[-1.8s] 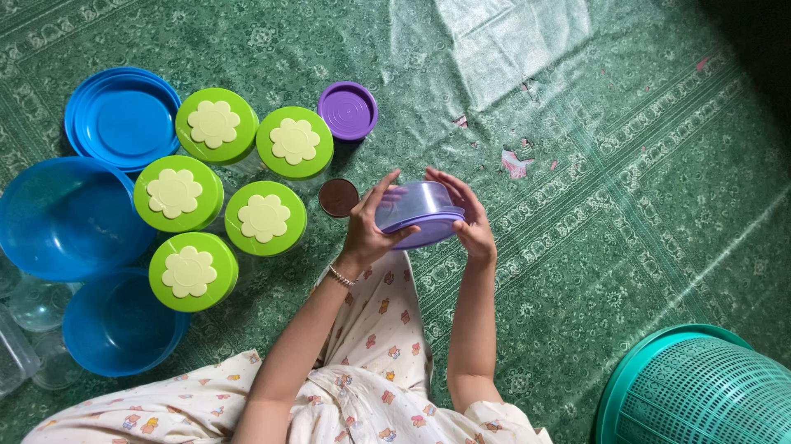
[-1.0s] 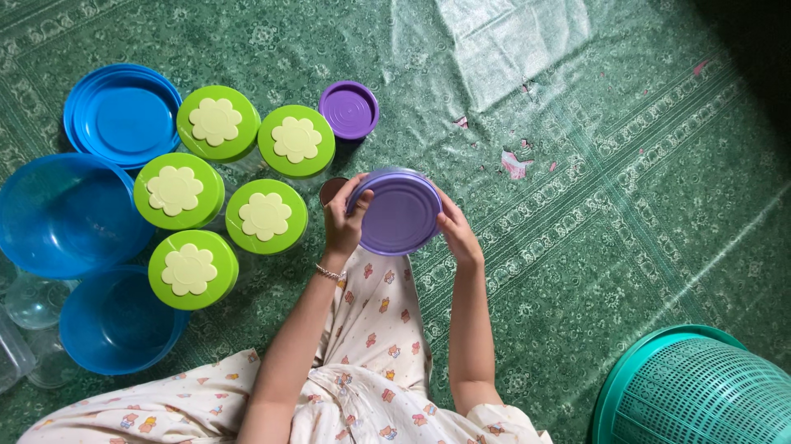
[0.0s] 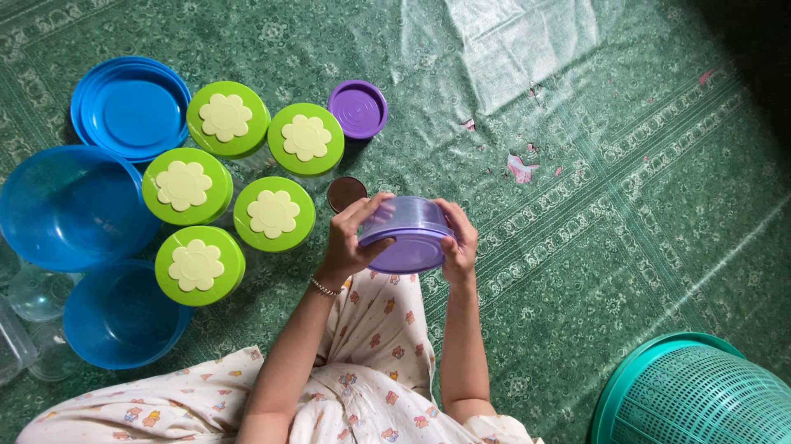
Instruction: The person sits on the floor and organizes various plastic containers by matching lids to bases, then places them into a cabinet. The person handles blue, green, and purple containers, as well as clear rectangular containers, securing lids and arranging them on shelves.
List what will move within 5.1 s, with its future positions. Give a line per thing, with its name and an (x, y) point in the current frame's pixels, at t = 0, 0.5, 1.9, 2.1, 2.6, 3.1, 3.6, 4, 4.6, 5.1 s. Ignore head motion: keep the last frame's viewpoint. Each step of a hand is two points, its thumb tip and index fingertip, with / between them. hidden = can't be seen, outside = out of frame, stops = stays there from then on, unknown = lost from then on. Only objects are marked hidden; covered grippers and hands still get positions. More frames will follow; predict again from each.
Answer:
clear round container with lavender lid: (405, 234) (397, 215) (392, 197) (389, 206) (396, 214) (449, 191) (420, 156) (386, 126) stops
left hand: (397, 240)/(389, 195) (380, 214)/(378, 184) (375, 198)/(373, 181) (369, 207)/(368, 178) (383, 216)/(378, 184) (381, 211)/(353, 178) (364, 216)/(345, 195) (365, 220)/(352, 200) (278, 285)/(261, 273) (123, 271)/(102, 263)
right hand: (446, 243)/(433, 203) (445, 193)/(419, 196) (412, 235)/(415, 206) (442, 233)/(415, 209) (440, 220)/(436, 187) (483, 210)/(477, 199) (440, 179)/(441, 180) (425, 187)/(435, 174) (327, 229)/(322, 215) (166, 275)/(145, 270)

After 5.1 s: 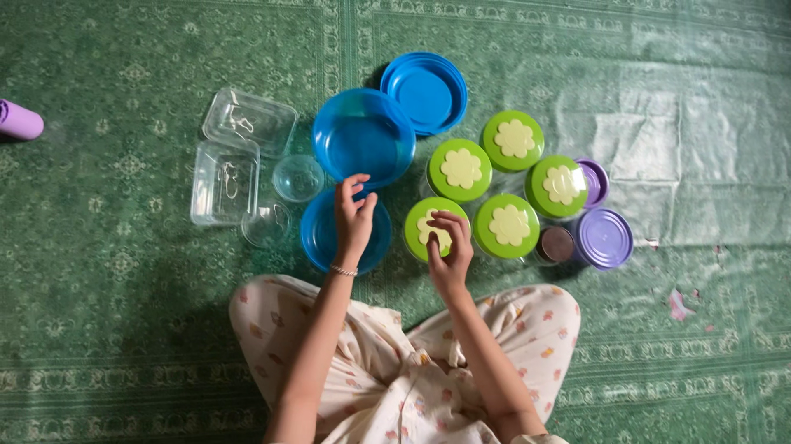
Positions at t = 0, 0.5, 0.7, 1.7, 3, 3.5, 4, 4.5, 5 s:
smaller blue lid: (424, 94) (424, 94) (415, 107) (426, 52) (364, 199) (365, 206) (363, 210) (360, 209) (352, 216)
smaller translucent blue bowl: (345, 229) (345, 229) (345, 229) (345, 229) (345, 229) (363, 214) (360, 226) (357, 225) (348, 207)
left hand: (373, 194)/(367, 177) (351, 175)/(349, 164) (345, 173)/(342, 162) (327, 171)/(327, 161) (334, 205)/(329, 205) (332, 208)/(319, 200) (328, 198)/(318, 194) (329, 195)/(317, 185) (335, 239)/(305, 179)
right hand: (434, 234)/(433, 222) (424, 136)/(414, 125) (420, 148)/(413, 137) (443, 67)/(447, 63) (406, 207)/(398, 203) (398, 219)/(411, 206) (394, 218)/(392, 228) (394, 220)/(390, 225) (386, 236)/(397, 214)

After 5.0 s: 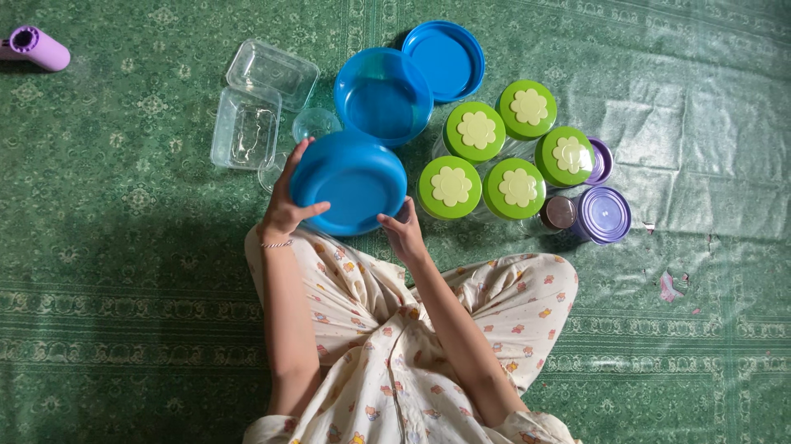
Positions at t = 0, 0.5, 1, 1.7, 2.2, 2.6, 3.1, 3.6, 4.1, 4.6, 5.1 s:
smaller blue lid: (349, 187) (344, 218) (350, 230) (334, 186) (350, 176) (340, 170) (349, 195) (353, 198) (362, 193) (347, 202) (347, 202)
smaller translucent blue bowl: (349, 175) (347, 183) (351, 198) (336, 168) (349, 176) (341, 172) (349, 196) (353, 200) (362, 195) (347, 205) (347, 205)
left hand: (328, 208)/(306, 141) (313, 225)/(308, 157) (336, 238)/(334, 169) (296, 186)/(278, 138) (314, 167)/(296, 143) (308, 160)/(286, 146) (327, 172)/(313, 158) (345, 179)/(318, 154) (333, 169)/(306, 161) (331, 175)/(300, 157) (350, 142)/(338, 119)
right hand: (380, 214)/(393, 193) (381, 244)/(393, 183) (374, 261)/(391, 174) (377, 249)/(395, 170) (375, 217)/(397, 177) (349, 215)/(398, 174) (362, 230)/(382, 195) (400, 198)/(385, 197) (401, 199)/(404, 202) (380, 235)/(402, 212) (406, 146)/(408, 127)

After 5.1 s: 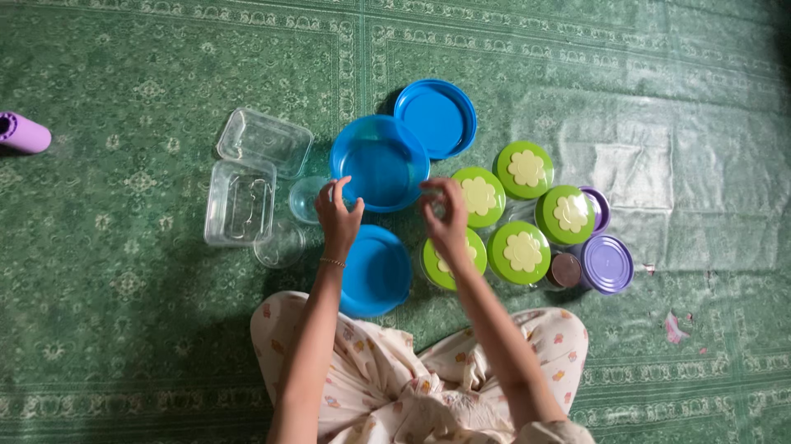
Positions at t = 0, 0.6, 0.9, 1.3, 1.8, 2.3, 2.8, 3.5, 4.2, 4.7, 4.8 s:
large blue lid: (435, 120) (439, 124) (437, 118) (429, 80) (385, 114) (389, 174) (377, 173) (345, 179) (360, 256) (355, 255) (356, 251)
large translucent blue bowl: (379, 164) (379, 164) (373, 165) (373, 164) (375, 171) (374, 169) (370, 170) (344, 143) (366, 242) (358, 241) (358, 237)
left hand: (361, 198)/(347, 178) (354, 203)/(334, 184) (354, 208)/(330, 188) (353, 203)/(332, 189) (339, 191)/(337, 185) (345, 193)/(334, 183) (348, 191)/(330, 178) (295, 200)/(271, 172) (335, 259)/(307, 232) (319, 247)/(287, 230) (319, 244)/(287, 228)
right hand: (425, 204)/(425, 187) (447, 171)/(440, 158) (438, 163)/(436, 156) (454, 76)/(455, 73) (431, 82)/(432, 87) (410, 139)/(422, 133) (401, 148)/(415, 135) (393, 199)/(422, 153) (407, 274)/(426, 234) (408, 265)/(428, 226) (410, 257)/(427, 221)

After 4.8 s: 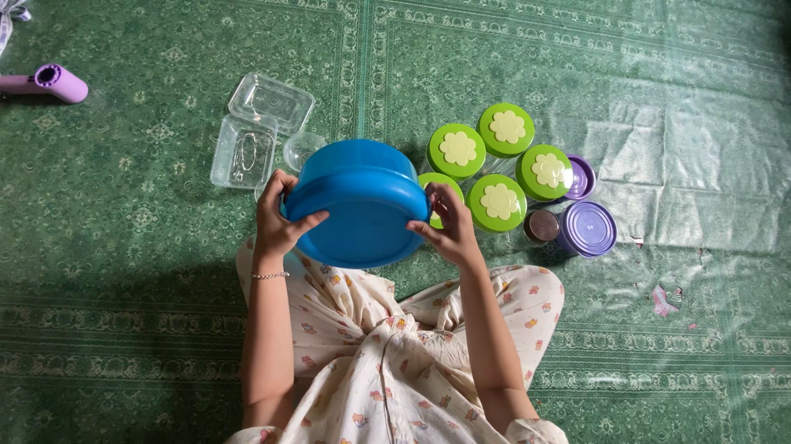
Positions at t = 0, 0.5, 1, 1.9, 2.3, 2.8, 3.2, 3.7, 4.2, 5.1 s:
large blue lid: (358, 218) (348, 198) (357, 175) (352, 177) (358, 216) (360, 241) (350, 260) (349, 259) (349, 263) (374, 112)
large translucent blue bowl: (358, 176) (348, 192) (357, 177) (353, 180) (353, 192) (354, 203) (345, 220) (343, 219) (342, 221) (381, 109)
left hand: (325, 210)/(298, 196) (296, 193)/(284, 188) (323, 230)/(295, 165) (338, 224)/(310, 178) (335, 257)/(304, 184) (328, 276)/(322, 201) (326, 285)/(341, 230) (326, 280)/(353, 221) (324, 282)/(352, 217) (306, 203)/(299, 193)
right hand: (407, 227)/(424, 196) (423, 246)/(421, 176) (426, 211)/(411, 185) (384, 238)/(402, 186) (431, 210)/(438, 155) (427, 236)/(419, 177) (415, 260)/(404, 178) (412, 253)/(396, 181) (400, 255)/(391, 187) (413, 103)/(444, 115)

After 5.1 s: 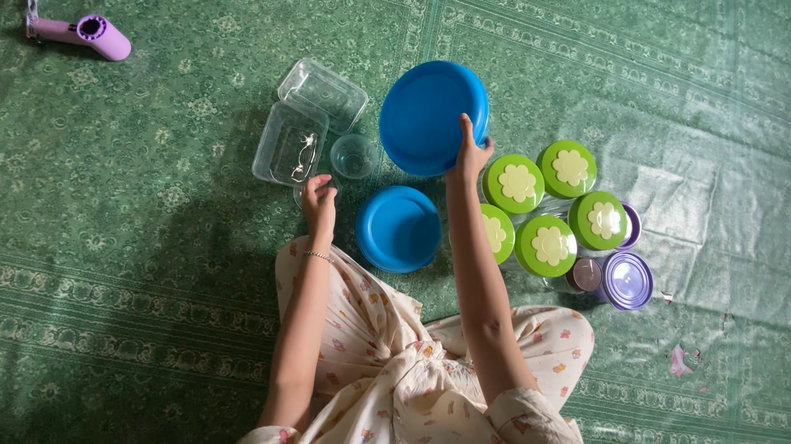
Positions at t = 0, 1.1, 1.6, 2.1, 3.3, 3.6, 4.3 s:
small clear round lid: (309, 194) (309, 194) (333, 200) (334, 205) (346, 193) (371, 163) (364, 169)
left hand: (332, 189)/(327, 177) (313, 193)/(304, 185) (309, 200)/(300, 192) (305, 199)/(299, 196) (308, 202)/(303, 196) (356, 196)/(351, 184) (359, 199)/(340, 186)
right hand: (466, 117)/(488, 134) (408, 148)/(432, 120) (343, 218)/(331, 199) (340, 220)/(340, 213) (370, 204)/(361, 189) (389, 175)/(393, 161) (384, 173)/(390, 164)

